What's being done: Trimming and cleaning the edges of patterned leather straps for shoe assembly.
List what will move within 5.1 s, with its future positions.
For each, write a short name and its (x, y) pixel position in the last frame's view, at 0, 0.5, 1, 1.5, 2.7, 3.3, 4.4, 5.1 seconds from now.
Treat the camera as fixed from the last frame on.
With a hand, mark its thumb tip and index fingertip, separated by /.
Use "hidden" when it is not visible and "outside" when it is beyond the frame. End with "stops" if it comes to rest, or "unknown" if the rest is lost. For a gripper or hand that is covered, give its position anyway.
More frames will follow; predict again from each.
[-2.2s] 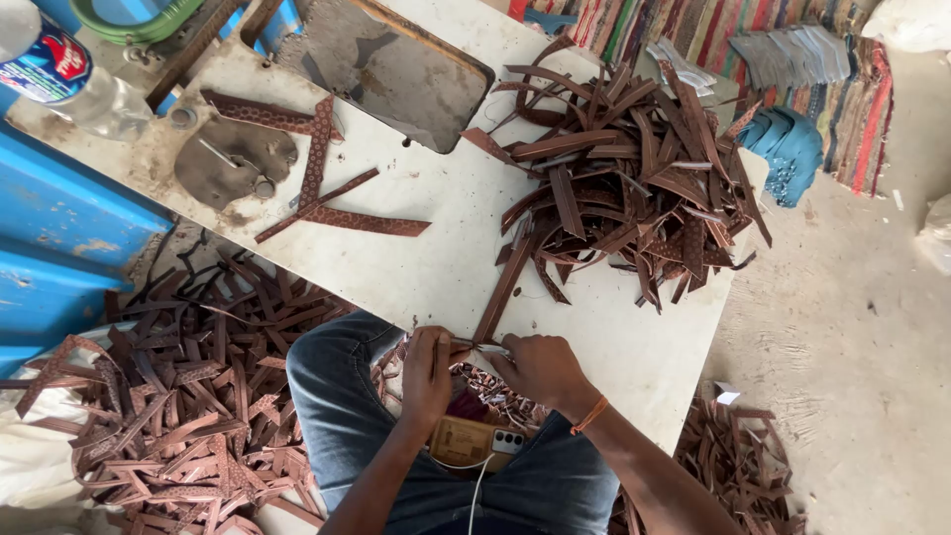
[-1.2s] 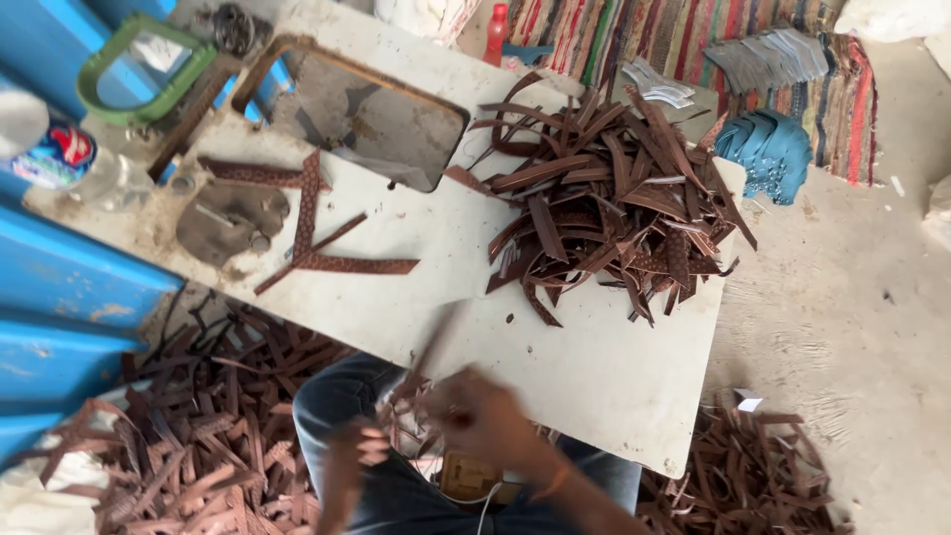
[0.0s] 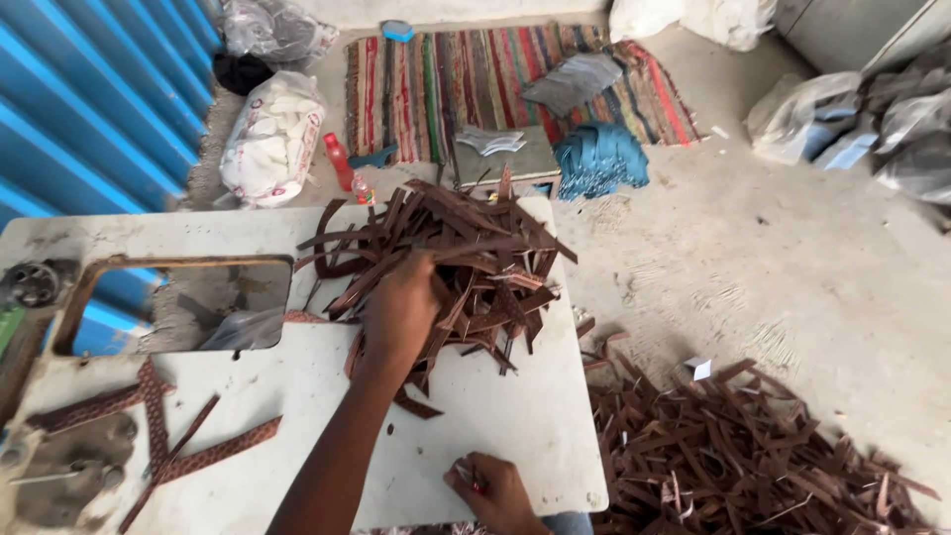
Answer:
small metal thread snips: (468, 474) (477, 446) (464, 448) (459, 455) (481, 457) (418, 501) outside (394, 527)
brown V-shaped leather strap: hidden (370, 448) (354, 475) (350, 477) (378, 484) (355, 494) (364, 506) (373, 501)
left hand: (423, 270)/(425, 260) (356, 513)/(367, 480) (363, 513)/(363, 497) (362, 507)/(363, 496) (360, 527)/(351, 500) (369, 531)/(364, 515) (360, 529)/(361, 529) (363, 528)/(368, 531)
right hand: (451, 478)/(472, 484) (455, 460)/(463, 460) (441, 457)/(443, 456) (432, 461)/(437, 462) (456, 462)/(459, 458) (422, 500)/(405, 480) outside/(408, 530) outside/(417, 531)

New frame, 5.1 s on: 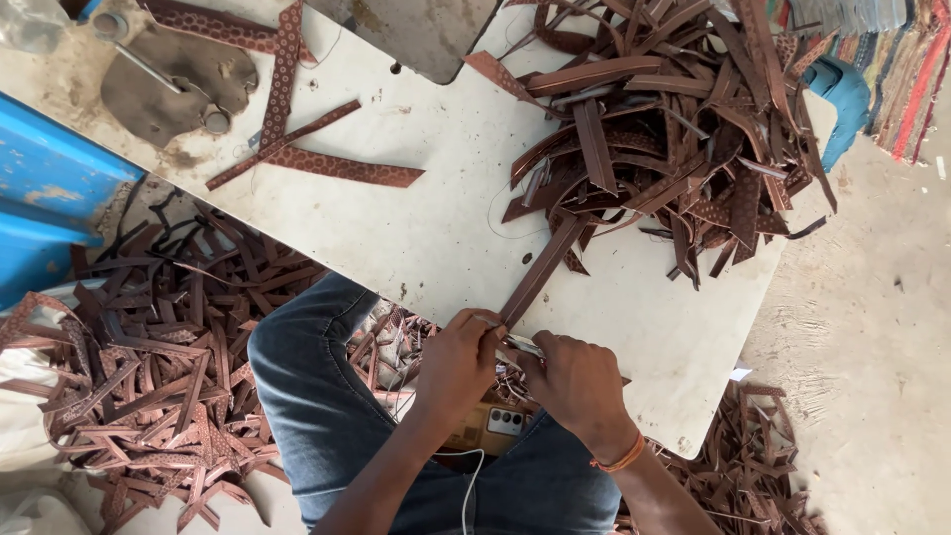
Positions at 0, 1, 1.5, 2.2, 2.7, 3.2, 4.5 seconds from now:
small metal thread snips: (523, 346) (526, 345) (528, 346) (525, 342) (524, 340) (520, 340) (510, 331)
left hand: (496, 329)/(495, 334) (499, 332)/(498, 330) (492, 330)/(489, 330) (492, 333)/(490, 329) (490, 335)/(496, 327) (489, 343)/(488, 330) (470, 326)/(475, 328)
right hand: (516, 357)/(543, 362) (519, 351)/(547, 357) (526, 354)/(550, 356) (525, 351)/(549, 359) (523, 347)/(537, 351) (522, 349)/(539, 346) (509, 343)/(534, 343)

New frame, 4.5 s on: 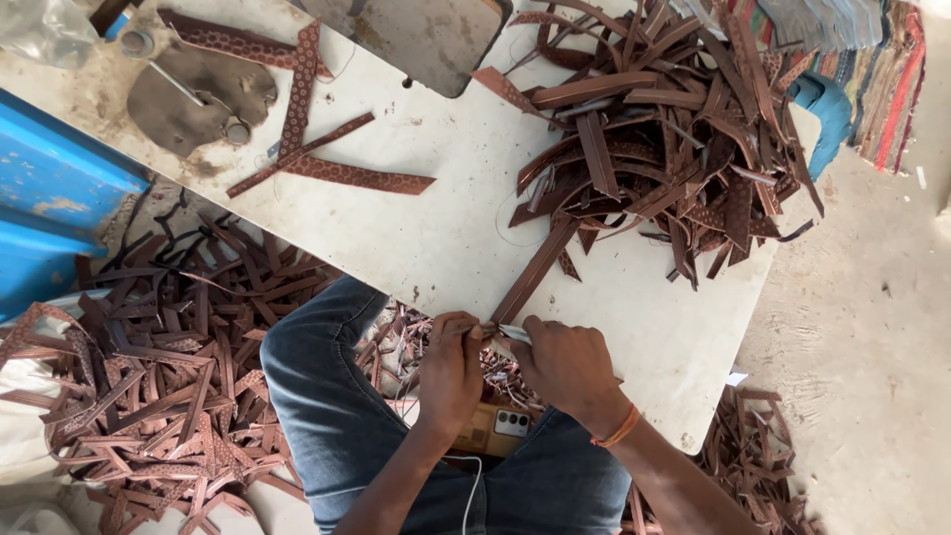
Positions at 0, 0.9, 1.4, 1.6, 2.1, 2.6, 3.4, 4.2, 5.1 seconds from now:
small metal thread snips: (514, 333) (517, 336) (508, 334) (509, 339) (505, 335) (499, 332) (498, 334) (514, 361) hidden
left hand: (476, 328)/(480, 330) (471, 328)/(479, 325) (472, 324)/(478, 325) (462, 325)/(472, 332) (462, 327)/(460, 324) (450, 322)/(457, 319) (448, 323)/(457, 325) (296, 381)/(312, 366) (430, 395)/(437, 390)
right hand: (514, 345)/(537, 344) (513, 344)/(536, 344) (508, 345)/(531, 345) (504, 343)/(528, 347) (505, 344)/(527, 342) (495, 341)/(520, 343) (495, 343)/(517, 340) (503, 368)/(518, 342) (458, 397)/(451, 351)

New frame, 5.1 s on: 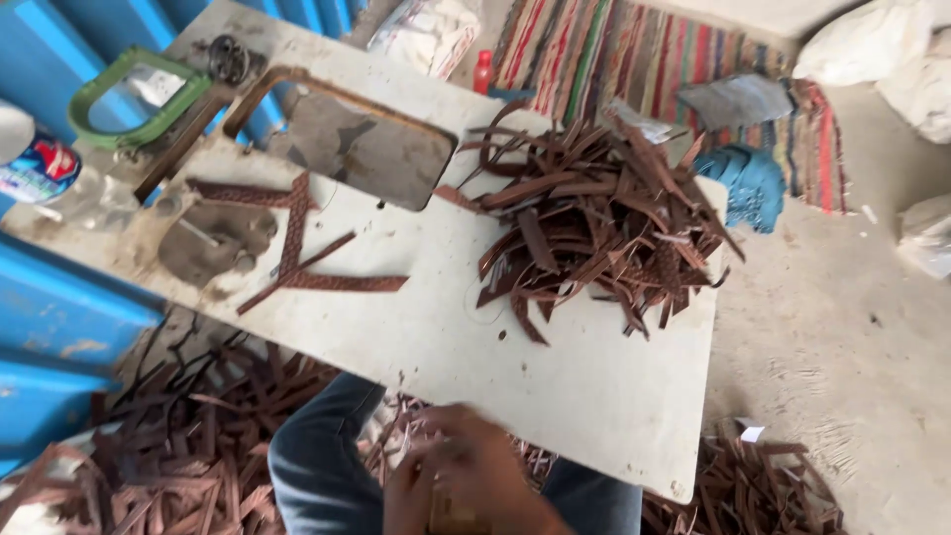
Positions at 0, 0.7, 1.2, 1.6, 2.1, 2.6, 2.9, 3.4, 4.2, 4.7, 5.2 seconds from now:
small metal thread snips: hidden (560, 435) (560, 427) (560, 410) (523, 421) (518, 383) (528, 382) (504, 412) (515, 415) (510, 403) (503, 398)
brown V-shaped leather strap: hidden hidden (522, 199) (472, 332) (470, 348) (469, 357) (466, 366) (478, 362) (494, 367) stops
left hand: (427, 480)/(434, 474) (567, 168)/(561, 161) (491, 228)/(499, 225) (476, 372)/(473, 383) (470, 381)/(468, 368) (466, 391)/(464, 382) (426, 383)/(425, 374) (471, 400)/(472, 378) (487, 386)/(484, 387) stops
right hand: (433, 465)/(422, 422) (536, 425)/(536, 423) (533, 420)/(533, 417) (531, 403)/(530, 399) (521, 429)/(514, 401) (512, 385)/(513, 366) (518, 382)/(518, 366) (487, 407)/(482, 399) (509, 416)/(519, 404) (510, 410)/(521, 406) (506, 408)/(521, 411)

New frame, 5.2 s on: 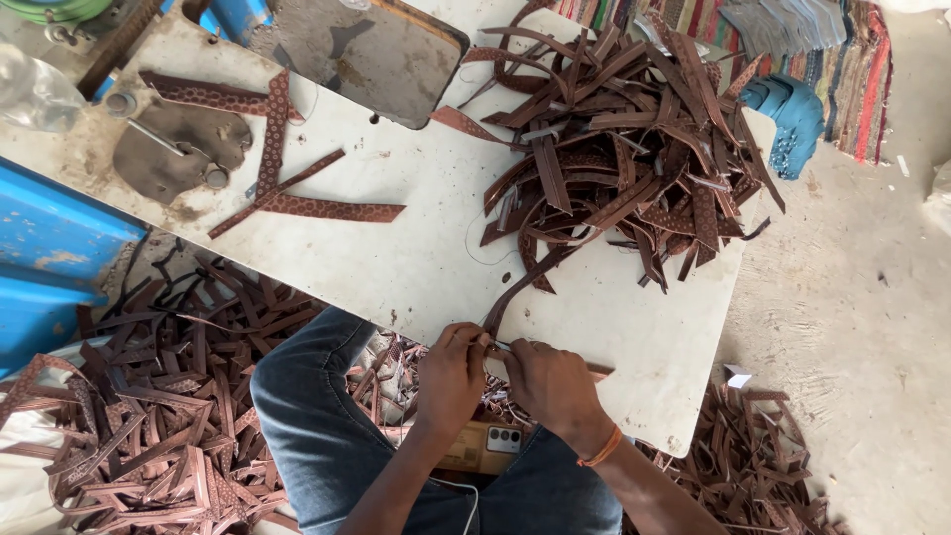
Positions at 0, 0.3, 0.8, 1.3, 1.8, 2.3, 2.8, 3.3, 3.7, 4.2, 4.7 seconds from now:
left hand: (482, 336)/(481, 337) (479, 334)/(478, 335) (479, 340)/(480, 336) (477, 341)/(473, 348) (475, 342)/(472, 347) (477, 341)/(473, 347) (469, 339)/(471, 346) (464, 338)/(473, 346) (463, 339)/(470, 343) (462, 335)/(469, 342) (486, 348)/(481, 337)

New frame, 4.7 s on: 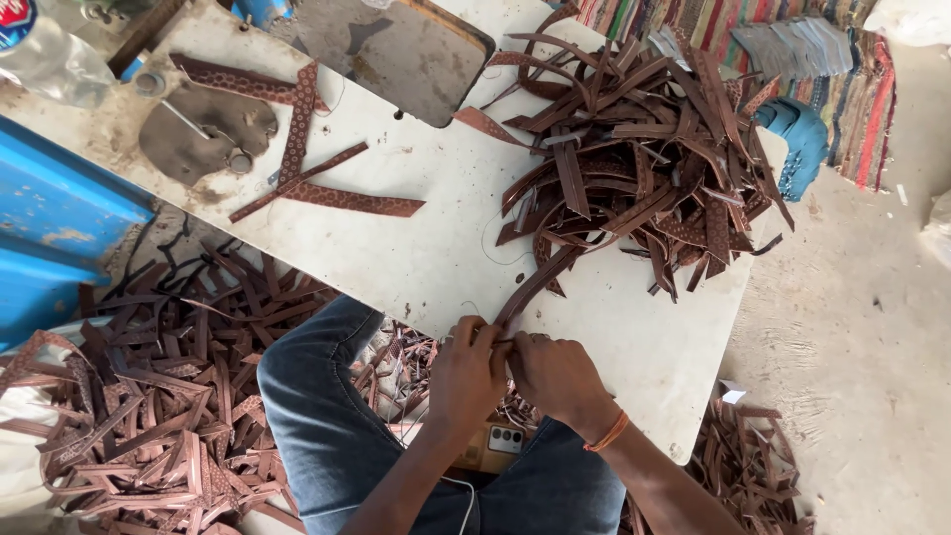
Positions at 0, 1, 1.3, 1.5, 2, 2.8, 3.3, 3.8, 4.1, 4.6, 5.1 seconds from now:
small metal thread snips: (502, 343) (503, 342) (503, 344) (505, 342) (499, 341) (495, 348) (494, 343) (493, 346) (495, 348) (532, 375) hidden
brown V-shaped leather strap: (507, 315) (504, 321) (501, 321) (503, 322) (505, 324) (507, 328) (505, 325) (504, 328) (505, 329) (502, 339) (473, 359)
left hand: (500, 346)/(495, 335) (484, 346)/(478, 342) (490, 361)/(487, 352) (486, 369)/(479, 346) (484, 347)/(477, 346) (471, 335)/(468, 338) (471, 335)/(465, 338) (466, 333)/(464, 337) (467, 334)/(464, 337) (454, 344)/(459, 344) (400, 391)/(407, 390)
right hand: (511, 356)/(526, 353) (510, 350)/(526, 351) (506, 349)/(519, 346) (507, 350)/(525, 352) (501, 351)/(522, 355) (499, 353)/(521, 364) (491, 347)/(513, 357) (494, 356)/(515, 358) (496, 356)/(517, 361) (506, 372)/(524, 351) (445, 441)/(436, 405)

